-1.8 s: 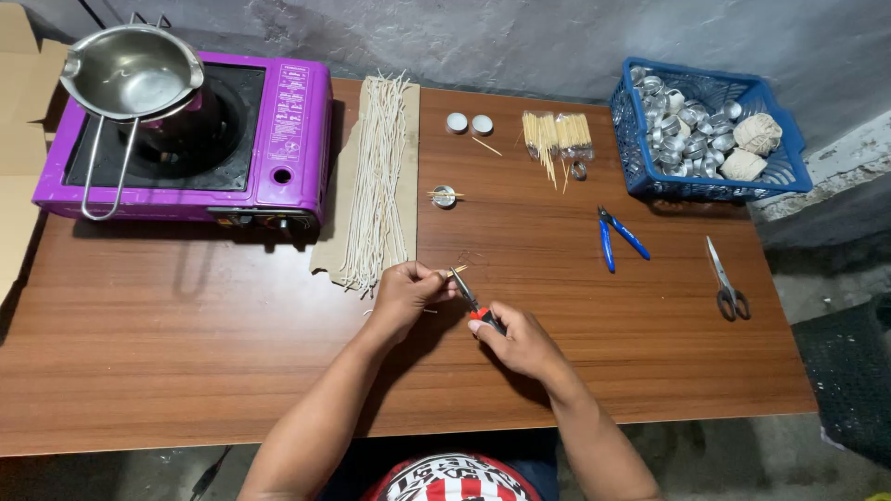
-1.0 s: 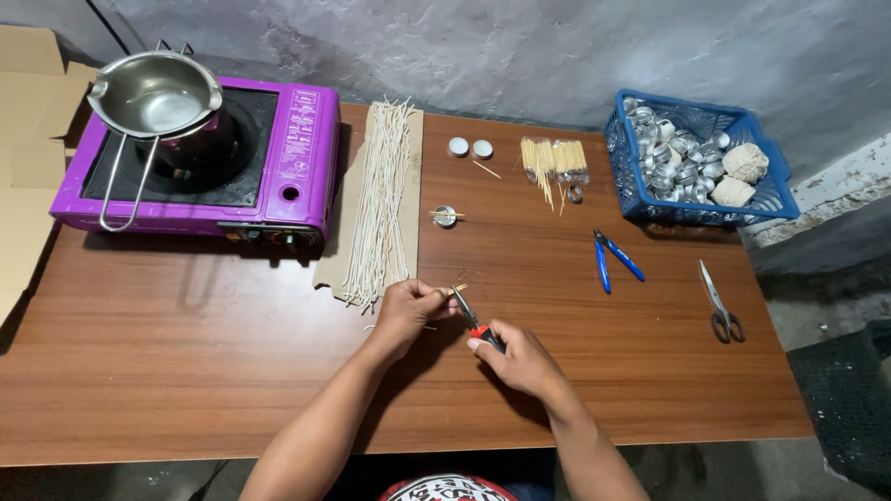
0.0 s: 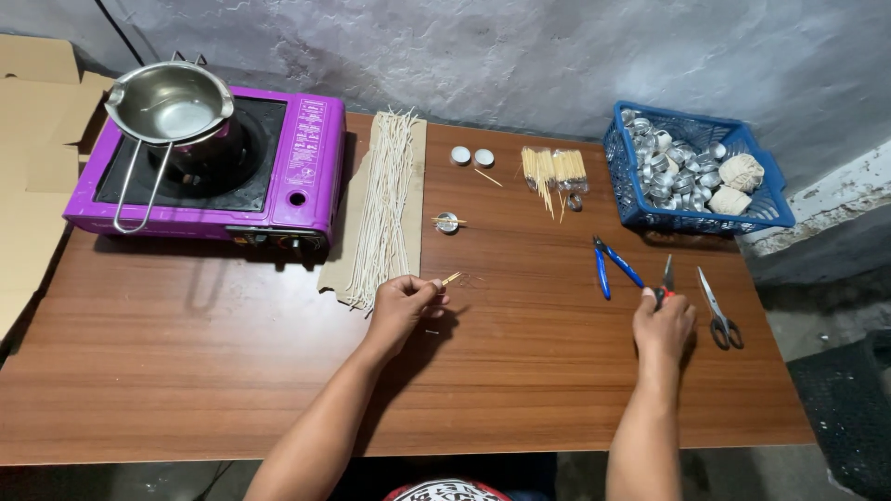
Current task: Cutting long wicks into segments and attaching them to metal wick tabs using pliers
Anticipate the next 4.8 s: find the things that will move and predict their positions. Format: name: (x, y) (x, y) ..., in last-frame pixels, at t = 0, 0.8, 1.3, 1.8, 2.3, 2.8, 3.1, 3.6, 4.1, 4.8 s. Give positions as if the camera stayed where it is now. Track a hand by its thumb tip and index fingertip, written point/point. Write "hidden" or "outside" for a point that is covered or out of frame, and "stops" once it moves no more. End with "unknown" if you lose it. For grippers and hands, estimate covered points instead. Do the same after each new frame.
red and black needle-nose pliers: (665, 291) (668, 305) stops
paired toothpick wick holder: (447, 281) (450, 280) (457, 289) (458, 300) (456, 314) (465, 312) (469, 303) stops
short white wick segment: (432, 333) (432, 333) (432, 333) (432, 333) (432, 333) (433, 335) (433, 337) (435, 335) (446, 298) (451, 301)
left hand: (441, 283)/(438, 292) (441, 286)/(438, 287) (445, 293)/(443, 288) (448, 302)/(447, 302) (452, 315)/(451, 314) (437, 337)/(435, 331) (428, 340)/(424, 338) (417, 337)/(424, 327) (441, 300)/(442, 287) (449, 305)/(447, 291)
right hand: (648, 293)/(665, 304) (645, 304)/(675, 318) (470, 292)/(467, 285) (467, 298)/(464, 296) (462, 319)/(459, 315) (476, 316)/(471, 312) (479, 307)/(475, 304) stops

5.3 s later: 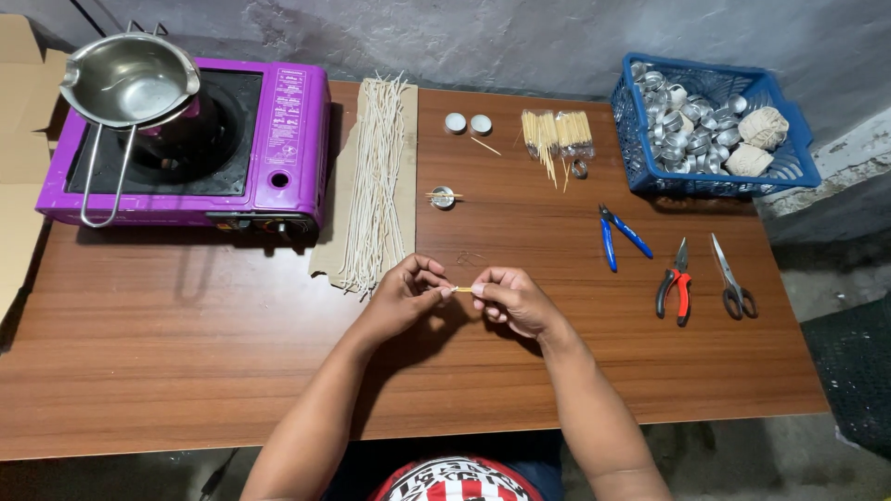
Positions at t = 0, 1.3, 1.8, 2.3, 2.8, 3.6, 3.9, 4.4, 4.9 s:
left hand: (447, 295)/(440, 272) (453, 311)/(438, 290) (453, 312)/(438, 289) (442, 286)/(449, 280) (443, 290)/(444, 293) (440, 299)/(442, 296) (440, 295)/(441, 293) (443, 299)/(444, 296) (450, 304)/(448, 302)

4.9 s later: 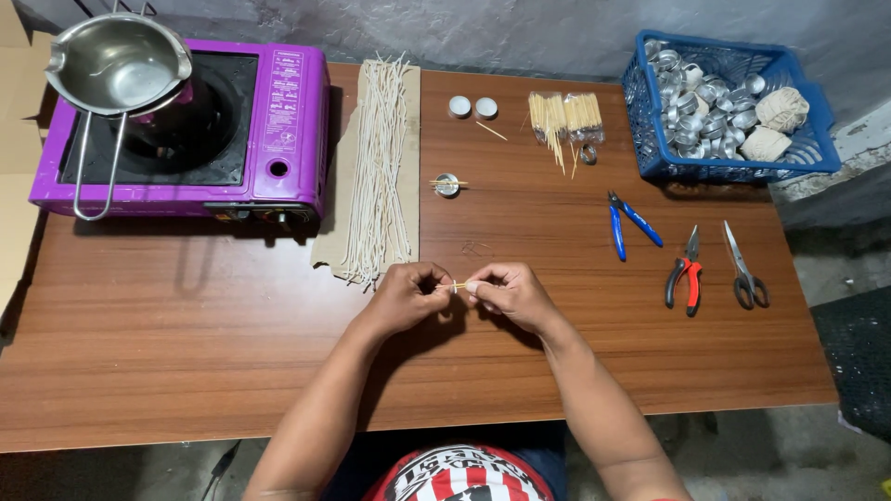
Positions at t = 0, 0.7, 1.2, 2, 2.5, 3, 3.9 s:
short white wick segment: (455, 287) (457, 286) (460, 279) (460, 275) stops
left hand: (453, 294)/(451, 291) (456, 290)/(454, 290) (449, 283)/(451, 283) (445, 281)/(445, 286) (443, 274)/(445, 280) (434, 257)/(445, 274) (448, 270)/(448, 278)
right hand: (471, 291)/(464, 284) (470, 288)/(464, 282) (475, 282)/(468, 281) (476, 279)/(471, 274) (482, 272)/(479, 273) stops

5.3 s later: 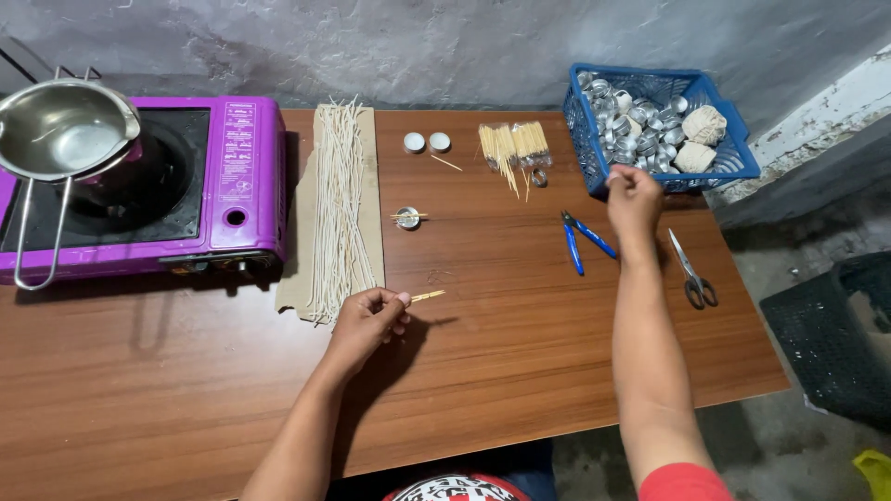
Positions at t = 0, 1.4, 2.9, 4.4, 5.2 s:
paired toothpick wick holder: (425, 296) (426, 293) (424, 292) (408, 273) (407, 275)
short white wick segment: (426, 296) (428, 293) (426, 292) (410, 273) (409, 275)
aluminium tealight cup: hidden hidden (634, 135) (497, 204) (423, 241)
left hand: (408, 299)/(408, 308) (410, 294)/(410, 303) (408, 294)/(408, 303) (388, 278)/(391, 286) (389, 279)/(392, 287)
right hand: (611, 179)/(610, 169) (618, 136)/(620, 120) (626, 148)/(638, 119) (491, 222)/(505, 187) (419, 259)/(419, 226)

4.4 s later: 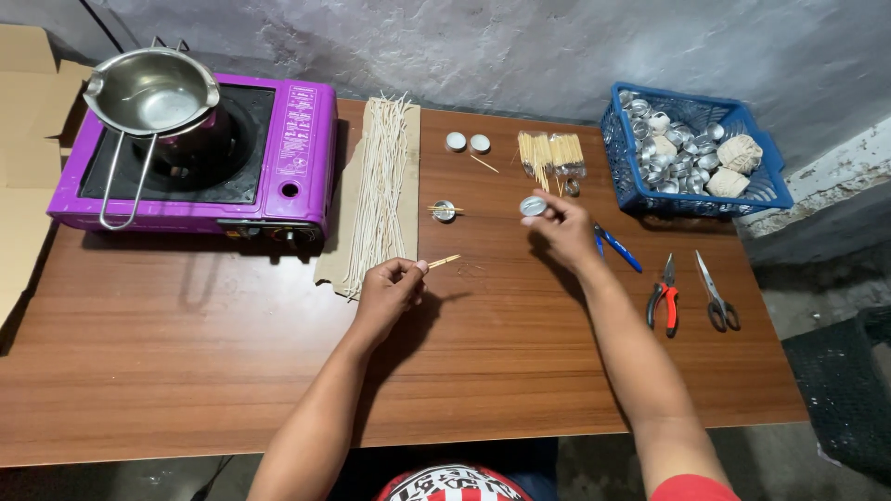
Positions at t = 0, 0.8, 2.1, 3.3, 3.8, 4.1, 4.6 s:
paired toothpick wick holder: (441, 262) (441, 263) (445, 264) (453, 283) (453, 285) (453, 282) (459, 227)
short white wick segment: (443, 262) (442, 263) (446, 264) (454, 283) (454, 285) (454, 282) (458, 227)
aluminium tealight cup: (532, 206) (456, 235) (445, 238) stops
left hand: (422, 264)/(424, 272) (423, 265)/(425, 273) (425, 266)/(427, 275) (437, 285)/(435, 293) (435, 285)/(430, 293) (436, 284)/(431, 292) (424, 269)/(425, 279)
right hand: (524, 222)/(540, 190) (450, 251)/(453, 220) (441, 256)/(450, 229) (470, 280)/(465, 280) (473, 288)/(470, 287) (472, 284)/(471, 284) (479, 231)/(478, 229)

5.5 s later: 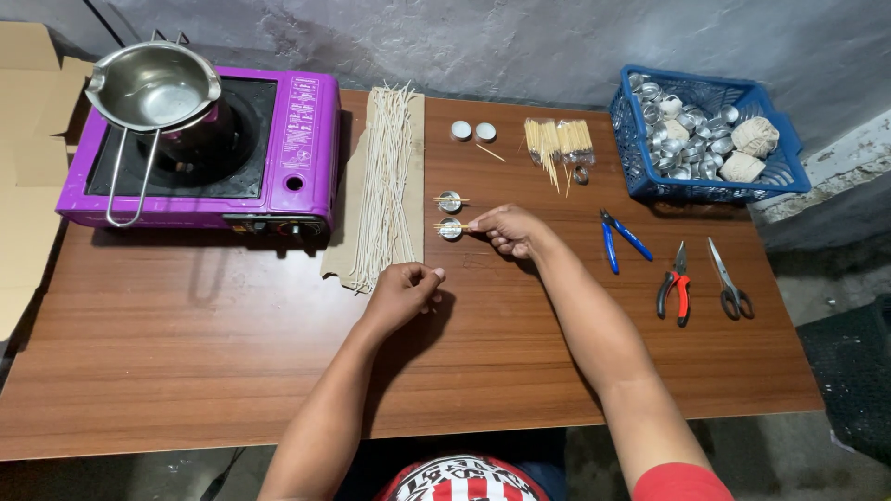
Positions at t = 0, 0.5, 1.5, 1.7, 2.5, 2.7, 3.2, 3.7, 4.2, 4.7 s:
left hand: (441, 278)/(443, 286) (440, 278)/(443, 286) (441, 280)/(445, 286) (441, 278)/(444, 286) (397, 265)/(399, 267) (377, 304)/(377, 301) (379, 318)/(377, 314) (381, 315)/(370, 315) (381, 311)/(381, 303) (383, 307)/(379, 307)
right hand: (471, 227)/(471, 224) (473, 229)/(471, 224) (474, 229)/(473, 226) (473, 230)/(473, 229) (488, 278)/(482, 247) (495, 286)/(492, 252) (547, 289)/(543, 273) (682, 279)/(689, 269) (730, 307)/(729, 295) (711, 300)/(718, 299)

